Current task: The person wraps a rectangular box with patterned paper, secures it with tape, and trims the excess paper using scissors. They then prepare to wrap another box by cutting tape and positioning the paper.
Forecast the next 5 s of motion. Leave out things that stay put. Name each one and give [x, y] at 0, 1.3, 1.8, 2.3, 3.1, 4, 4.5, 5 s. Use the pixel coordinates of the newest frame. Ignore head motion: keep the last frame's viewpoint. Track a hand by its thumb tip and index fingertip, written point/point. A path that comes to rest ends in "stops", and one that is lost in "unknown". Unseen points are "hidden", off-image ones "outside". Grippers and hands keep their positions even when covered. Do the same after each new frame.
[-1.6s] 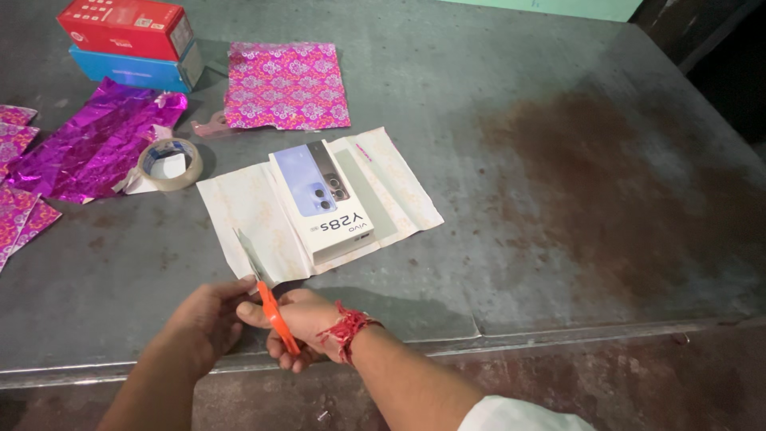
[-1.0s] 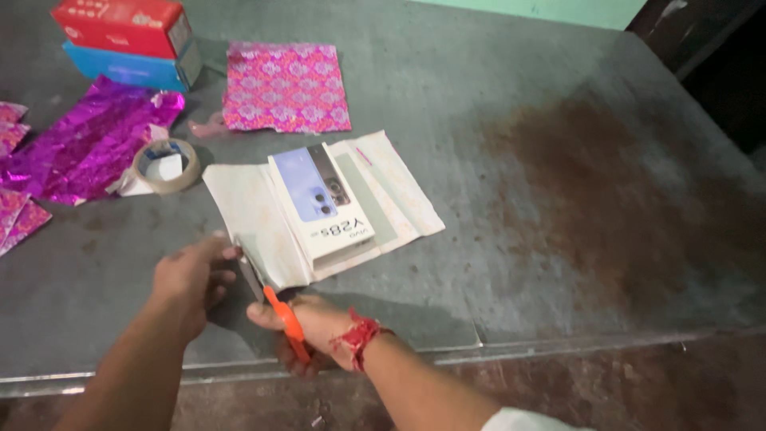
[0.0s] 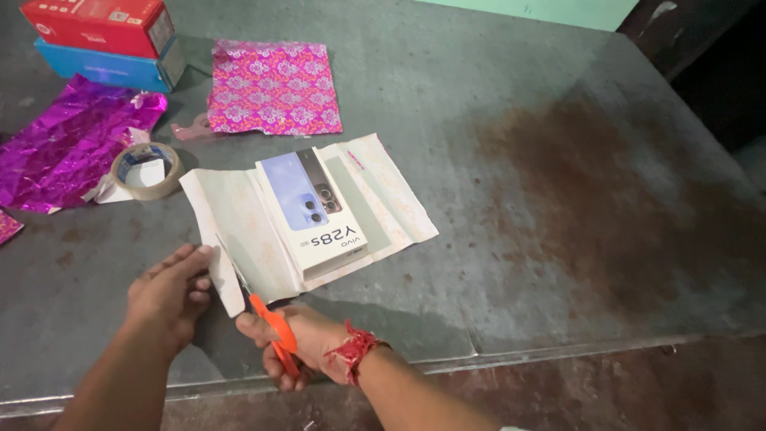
orange-handled scissors: [260, 306] [250, 309] [250, 306] [247, 301] [248, 300] [248, 297] [246, 290] [243, 286]
left hand: [206, 251]/[198, 250] [221, 267]/[214, 265] [222, 266]/[217, 266] [224, 268]/[222, 267] [225, 267]/[227, 263] [212, 255]/[215, 274] [219, 254]/[202, 272] [219, 255]/[205, 271]
right hand: [239, 318]/[261, 347] [220, 320]/[248, 353] [219, 323]/[251, 345] [219, 318]/[257, 347] [217, 314]/[251, 339] [222, 308]/[252, 337] [218, 302]/[250, 332] [218, 299]/[248, 327]

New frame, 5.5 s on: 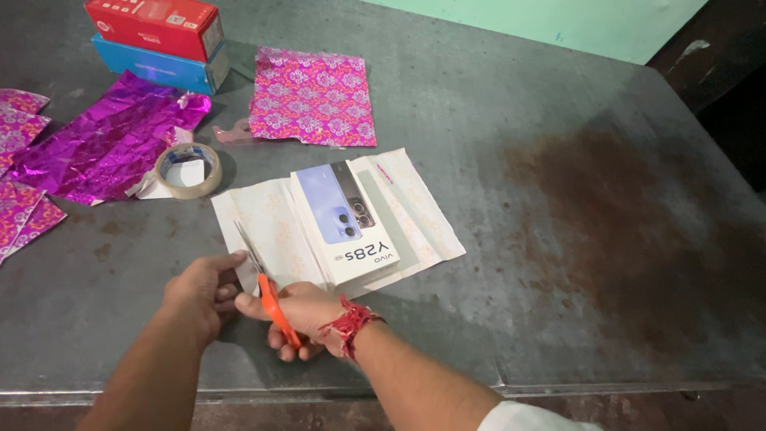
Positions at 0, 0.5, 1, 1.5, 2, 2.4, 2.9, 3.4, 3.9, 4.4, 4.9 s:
orange-handled scissors: [264, 284] [266, 278] [263, 277] [260, 270] [259, 269] [257, 263] [254, 257] [254, 257] [253, 252] [247, 249] [246, 243]
left hand: [241, 254]/[229, 267] [246, 255]/[227, 269] [247, 258]/[236, 272] [247, 259]/[238, 271] [246, 257]/[245, 268] [246, 259]/[246, 268] [234, 265]/[240, 271] [234, 267]/[238, 272] stops
right hand: [239, 299]/[268, 325] [238, 289]/[269, 324] [237, 286]/[265, 318] [235, 280]/[263, 311] [231, 281]/[259, 306] [230, 276]/[250, 303] [226, 259]/[248, 299] [225, 266]/[245, 299] [221, 262]/[245, 296] [220, 258]/[245, 285] [217, 252]/[237, 270]

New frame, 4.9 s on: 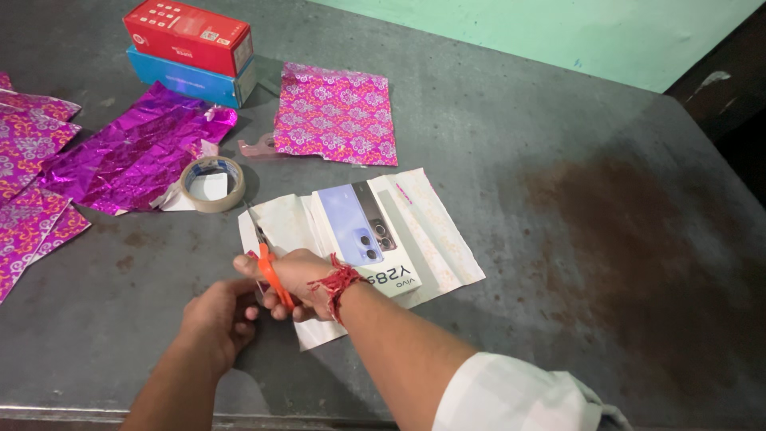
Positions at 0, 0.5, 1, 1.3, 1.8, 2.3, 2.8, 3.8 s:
orange-handled scissors: [264, 254] [263, 251] [260, 305] [253, 342] [252, 238] [227, 197] [347, 172] [515, 211]
pink patterned wrapping sheet with white back: [357, 249] [359, 248] [319, 268] stops
narrow strip of wrapping paper: hidden [249, 260] [188, 278] [155, 255] [81, 258] stops
left hand: [251, 282]/[251, 288] [244, 282]/[249, 288] [179, 273]/[175, 285] [154, 276]/[150, 265] [122, 188]/[171, 213] [220, 189]/[190, 158] [338, 157]/[317, 134] [446, 225]/[442, 212]
right hand: [236, 261]/[253, 281] [237, 252]/[258, 290] [241, 347]/[278, 343] [245, 410]/[296, 383] [220, 310]/[300, 287] [184, 286]/[261, 264] [320, 232]/[357, 228] [509, 236]/[509, 233]

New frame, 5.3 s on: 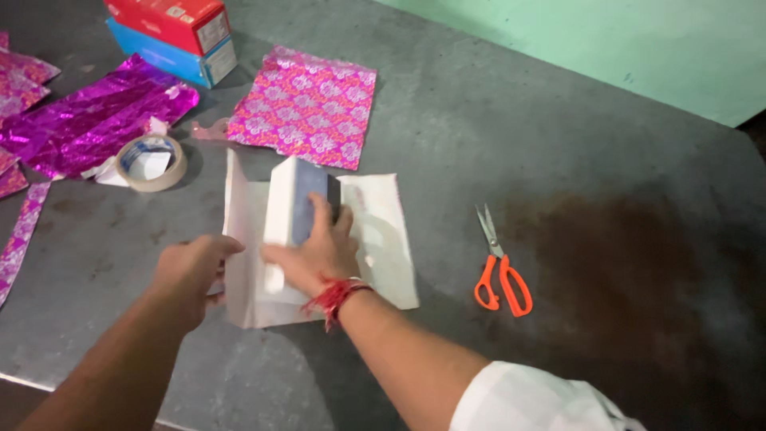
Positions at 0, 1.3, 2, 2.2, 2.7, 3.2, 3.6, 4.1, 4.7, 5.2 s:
white Vivo phone box: [299, 218] [283, 244] [297, 232] [293, 219] [280, 239] [282, 295] [275, 286] [260, 283] [238, 281] [232, 276]
pink patterned wrapping sheet with white back: [341, 245] [314, 244] [306, 274] [295, 279] [296, 271] [280, 283] [245, 314] [237, 305] [234, 309] [216, 303]
left hand: [238, 244]/[232, 251] [231, 245]/[227, 247] [284, 258]/[267, 267] [277, 253]/[276, 257] [256, 284]/[265, 229] [291, 288]/[288, 251] [299, 278]/[298, 243] [290, 280]/[276, 237] [254, 296]/[229, 264] [277, 290]/[220, 267]
right hand: [267, 253]/[317, 190] [286, 240]/[291, 225] [300, 258]/[303, 258] [294, 235]/[309, 251] [283, 301]/[284, 239] [307, 256]/[318, 249] [339, 252]/[354, 212] [334, 238]/[350, 224] [259, 315]/[290, 278] [283, 301]/[283, 266]

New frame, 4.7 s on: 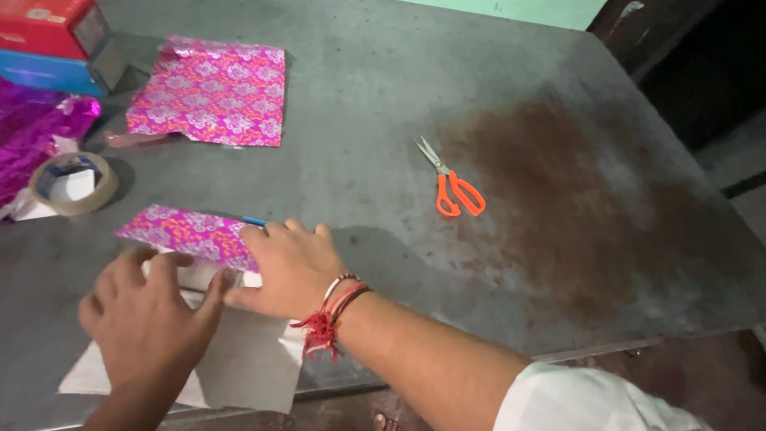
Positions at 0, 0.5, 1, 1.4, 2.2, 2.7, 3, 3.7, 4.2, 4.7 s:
white Vivo phone box: [201, 275] [191, 273] [219, 229] [219, 213] [261, 213] stops
pink patterned wrapping sheet with white back: [209, 299] [187, 300] [205, 252] [214, 236] [235, 188] stops
roll of clear tape: [73, 183] [73, 183] [73, 183] [73, 183] [73, 183] [83, 181] [88, 201] outside outside outside
left hand: [224, 284]/[183, 264] [245, 271]/[175, 270] [246, 223]/[191, 212] [257, 219]/[188, 207] [18, 236]/[1, 202] [63, 196]/[48, 145] [58, 188]/[46, 152] outside outside outside
right hand: [238, 295]/[255, 252] [256, 275]/[243, 244] [283, 264]/[261, 206] [279, 250]/[263, 197] [152, 173]/[156, 169] [112, 185]/[75, 142] [106, 174]/[88, 168] outside outside outside

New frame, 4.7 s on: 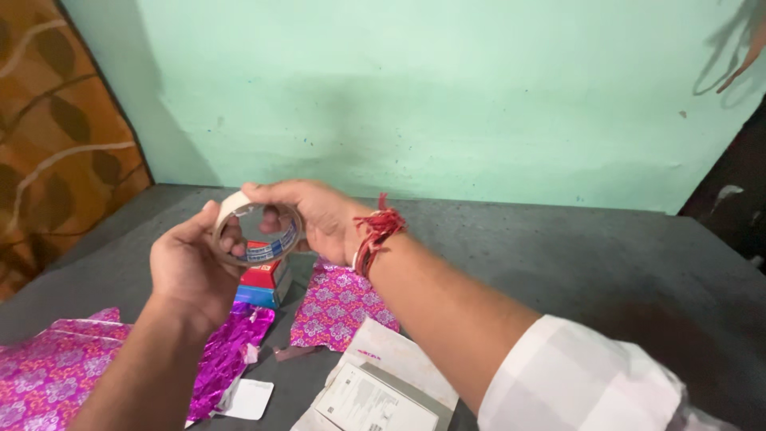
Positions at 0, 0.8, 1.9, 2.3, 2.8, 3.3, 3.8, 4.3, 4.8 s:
roll of clear tape: [256, 227] [279, 226] [268, 252] [259, 241] [267, 246] [280, 239] [271, 218] [277, 252] [268, 257]
left hand: [209, 207]/[226, 213] [242, 199]/[256, 208] [212, 164]/[255, 191] [223, 165]/[249, 197] [245, 197]/[257, 226] [259, 212]/[273, 227] [247, 212]/[263, 219] [231, 180]/[241, 191] [231, 174]/[254, 174]
right hand: [253, 187]/[256, 203] [302, 184]/[285, 192] [268, 212]/[254, 235] [295, 207]/[269, 220] [264, 199]/[269, 222] [289, 196]/[279, 215] [257, 197]/[303, 186] [256, 225]/[272, 234] [263, 229]/[255, 249]

